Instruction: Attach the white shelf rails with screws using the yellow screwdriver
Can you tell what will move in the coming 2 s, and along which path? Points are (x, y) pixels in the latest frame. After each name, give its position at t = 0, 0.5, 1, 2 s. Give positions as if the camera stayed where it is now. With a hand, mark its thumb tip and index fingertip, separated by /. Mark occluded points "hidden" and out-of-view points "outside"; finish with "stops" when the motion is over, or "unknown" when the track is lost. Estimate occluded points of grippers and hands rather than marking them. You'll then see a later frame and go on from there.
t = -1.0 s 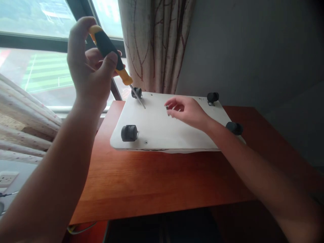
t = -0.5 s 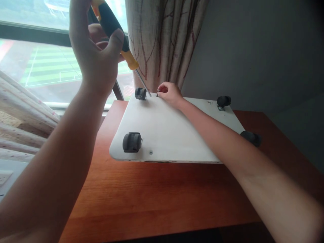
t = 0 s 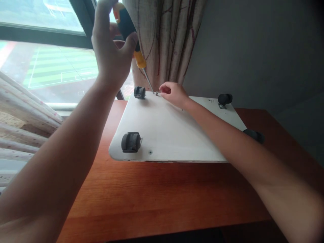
yellow and black screwdriver: (135, 49) (150, 53) (154, 54) (162, 56)
left hand: (131, 42)/(126, 1) (148, 50)/(149, 11) (148, 50)/(154, 13) (165, 54)/(168, 24)
right hand: (161, 94)/(161, 92) (206, 173)/(196, 171) (226, 173)/(225, 168) (221, 169)/(220, 163)

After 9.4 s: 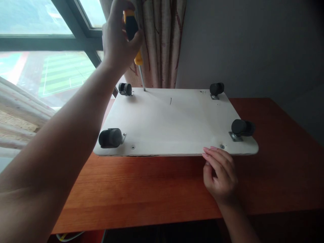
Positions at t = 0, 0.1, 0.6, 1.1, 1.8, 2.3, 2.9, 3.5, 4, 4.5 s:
left hand: (140, 41)/(138, 14) (140, 39)/(137, 16) (136, 38)/(136, 16) (139, 36)/(135, 13) (143, 34)/(140, 19) (140, 38)/(134, 20) (134, 42)/(133, 21) (135, 38)/(133, 21) (137, 37)/(134, 27) (131, 37)/(127, 21)

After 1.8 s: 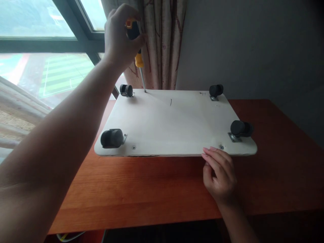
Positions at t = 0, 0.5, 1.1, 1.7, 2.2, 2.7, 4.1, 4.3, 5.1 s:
yellow and black screwdriver: (138, 54) (137, 54) (135, 55) (137, 56) (133, 57) (133, 56) (138, 57) (137, 57) (132, 57)
left hand: (144, 37)/(141, 23) (141, 41)/(135, 23) (135, 45)/(134, 25) (136, 41)/(134, 24) (138, 40)/(135, 30) (132, 40)/(129, 25) (140, 41)/(142, 25) unknown

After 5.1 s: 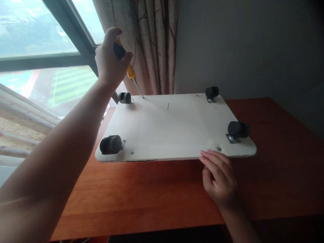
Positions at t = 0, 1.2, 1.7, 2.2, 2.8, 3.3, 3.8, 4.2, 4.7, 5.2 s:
yellow and black screwdriver: (129, 68) hidden (171, 171) (205, 189) (303, 183) (253, 185) (192, 179) (190, 177) stops
right hand: (208, 166)/(199, 158) (208, 166)/(199, 159) (210, 182)/(206, 161) (200, 192)/(203, 171) (301, 156)/(287, 151) (280, 166)/(269, 163) (204, 186)/(204, 177) (204, 180)/(197, 175) (206, 179)/(200, 169) (206, 180)/(200, 169)

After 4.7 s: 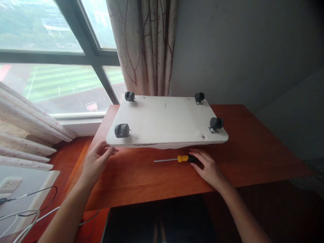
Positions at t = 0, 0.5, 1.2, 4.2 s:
left hand: (116, 147)/(114, 144) (116, 148)/(115, 145) (113, 125)/(110, 114) (154, 116)/(151, 123)
right hand: (194, 162)/(189, 154) (194, 163)/(189, 154) (230, 133)/(230, 127) (241, 119)/(237, 115)

